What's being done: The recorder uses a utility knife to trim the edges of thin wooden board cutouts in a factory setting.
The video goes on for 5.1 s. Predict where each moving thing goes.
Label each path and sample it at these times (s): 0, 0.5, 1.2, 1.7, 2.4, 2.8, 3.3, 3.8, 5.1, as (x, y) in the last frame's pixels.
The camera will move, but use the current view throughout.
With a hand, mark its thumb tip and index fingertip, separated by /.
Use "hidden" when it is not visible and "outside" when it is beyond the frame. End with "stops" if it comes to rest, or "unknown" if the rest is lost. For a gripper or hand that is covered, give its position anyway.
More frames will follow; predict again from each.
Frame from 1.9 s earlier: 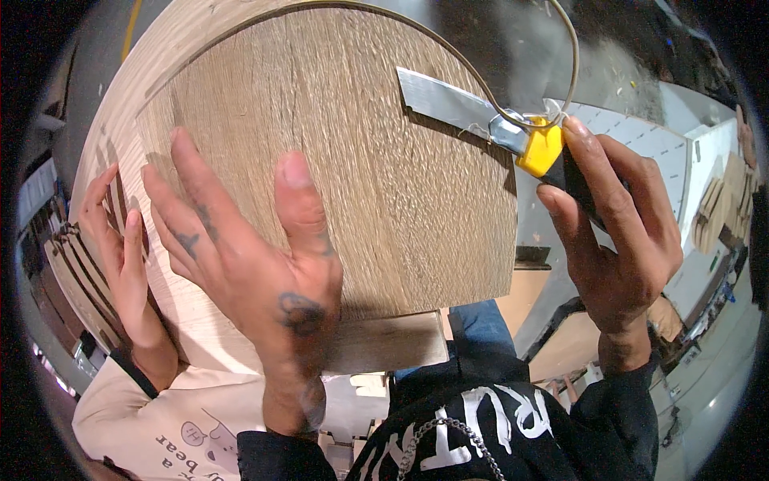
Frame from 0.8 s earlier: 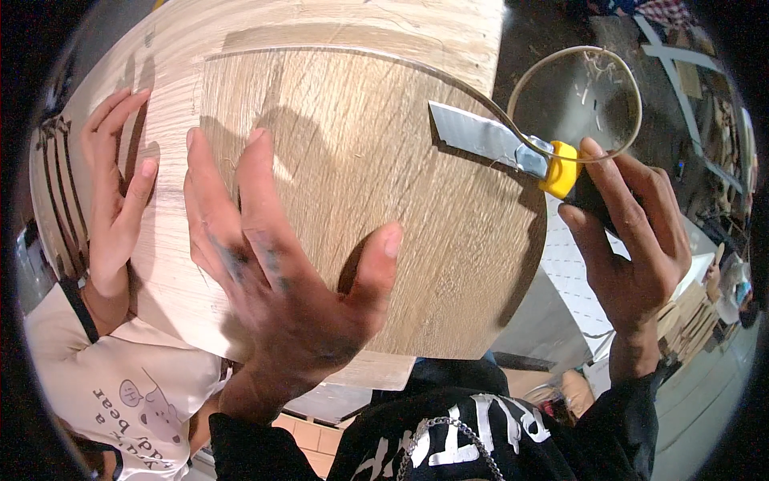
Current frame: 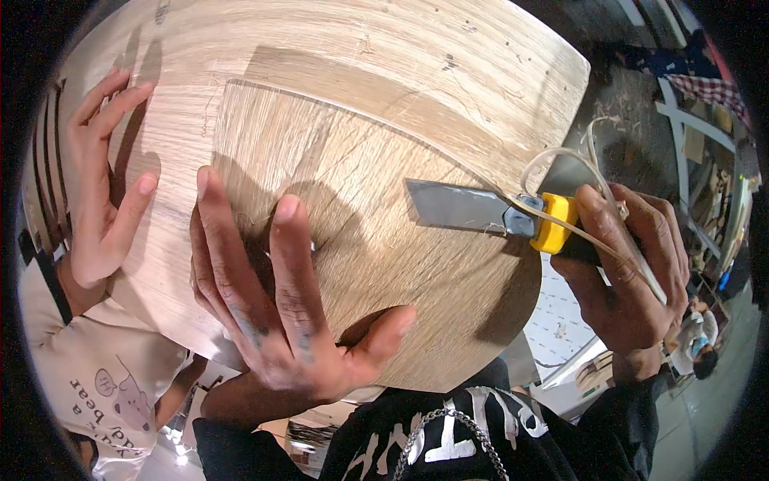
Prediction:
rounded wooden board cutout: (373, 240) (373, 261) (364, 228) (367, 215) (404, 292) (398, 294) (405, 285) (410, 290) (371, 220)
yellow and black utility knife: (552, 224) (522, 226) (407, 114) (658, 23) (563, 279) (557, 282) (537, 305) (496, 363) hidden
thin edge banding strip: (643, 271) (628, 285) (228, 179) hidden hidden hidden hidden hidden hidden
left hand: (137, 168)/(136, 87) (146, 186)/(118, 96) (421, 318)/(347, 251) (422, 283)/(327, 168) (458, 272)/(487, 181) (434, 227)/(433, 109) (428, 220)/(458, 140) (437, 225)/(463, 140) (146, 111)/(130, 40)
right hand: (554, 266)/(573, 190) (527, 266)/(529, 184) (466, 151)/(391, 69) (690, 42)/(653, 13) (562, 294)/(546, 251) (577, 283)/(586, 217) (511, 305)/(496, 263) (464, 359)/(468, 324) (561, 312)/(580, 273)

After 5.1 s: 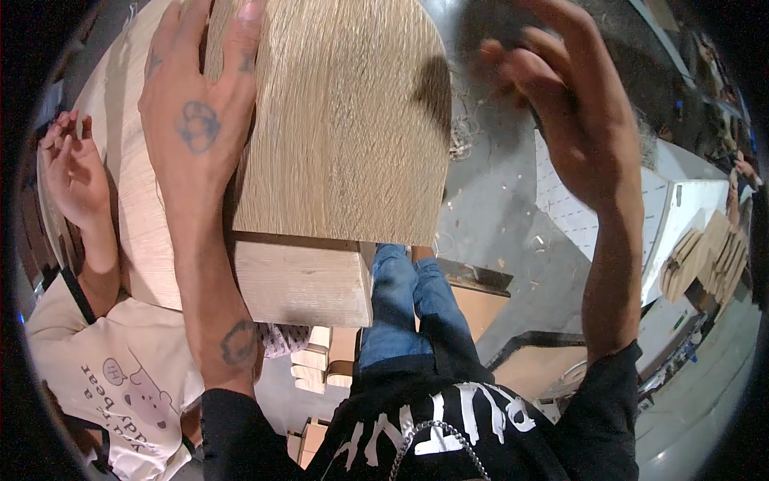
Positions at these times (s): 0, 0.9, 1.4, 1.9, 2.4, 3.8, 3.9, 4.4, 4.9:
rounded wooden board cutout: (330, 114) (346, 101) (334, 100) (336, 100) (350, 88) (306, 116) (301, 104) (328, 122) (323, 141)
yellow and black utility knife: hidden hidden hidden hidden (581, 172) (533, 334) (534, 343) (520, 208) (467, 20)
left hand: (139, 62)/(127, 41) (298, 4)/outside (307, 6)/outside outside (315, 4)/outside (238, 184)/(237, 164) (245, 163)/(221, 144) (338, 54)/(291, 0) (320, 67)/(262, 19)
right hand: (530, 65)/(503, 12) (460, 17)/outside (493, 71)/(463, 42) (470, 178)/(442, 154) (494, 118)/(469, 78) (527, 268)/(488, 272) (543, 287)/(504, 287) (535, 169)/(529, 119) outside

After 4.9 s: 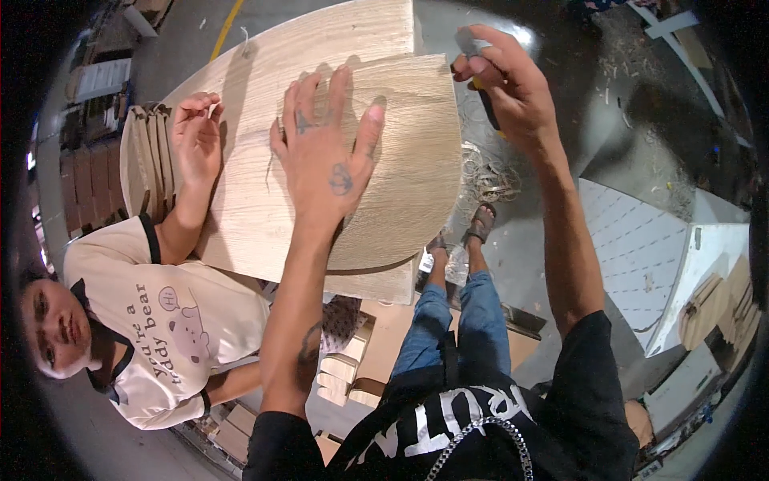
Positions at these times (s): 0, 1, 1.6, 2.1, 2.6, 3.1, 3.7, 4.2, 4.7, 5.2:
rounded wooden board cutout: (382, 162) (387, 164) (390, 157) (398, 178) (391, 157) (389, 162) (387, 167) (383, 191) (392, 185) (391, 188)
yellow and black utility knife: (481, 84) (466, 60) (523, 204) (504, 131) (476, 62) (476, 62) (467, 71) (459, 78) (523, 240) (517, 272)
left hand: (384, 114)/(346, 73) (371, 110)/(342, 76) (375, 104)/(345, 68) (370, 133)/(348, 94) (378, 105)/(349, 69) unknown
right hand: (476, 66)/(465, 35) (469, 58)/(462, 44) (467, 212)/(447, 191) (458, 118)/(451, 87) (466, 64)/(460, 36) (462, 61)/(458, 37) (465, 207)/(448, 189) (444, 77)/(425, 60) (462, 243)/(445, 230) (448, 91)/(416, 73)

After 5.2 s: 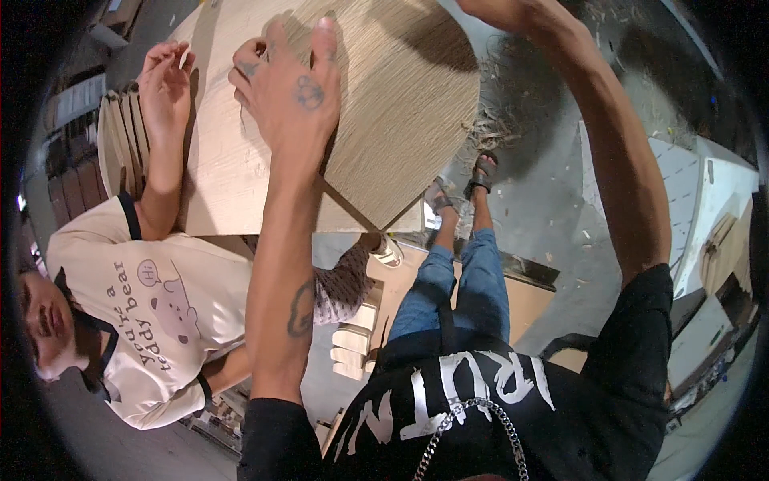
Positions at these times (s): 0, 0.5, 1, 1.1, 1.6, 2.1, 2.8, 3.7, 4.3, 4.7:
rounded wooden board cutout: (379, 102) (381, 106) (293, 53) (280, 51) (207, 52) (197, 48) (195, 167) (221, 160) (167, 2) (184, 33)
yellow and black utility knife: (540, 182) (530, 221) (521, 250) (521, 242) (490, 224) outside (259, 2) (130, 116) stops
left hand: (337, 29)/(279, 20) (344, 22)/(299, 10) (441, 99)/(392, 27) (454, 122)/(414, 41) outside (305, 43)/(282, 27) (169, 267)/(189, 240) (292, 213)/(312, 194) (324, 238)/(363, 235) (326, 241)/(358, 232)
right hand: outside (497, 125)/(475, 96) (540, 204)/(535, 188) (539, 194)/(521, 193) (494, 198)/(479, 181) (375, 19)/(394, 30) (250, 17)/(254, 16) outside/(300, 3) outside outside

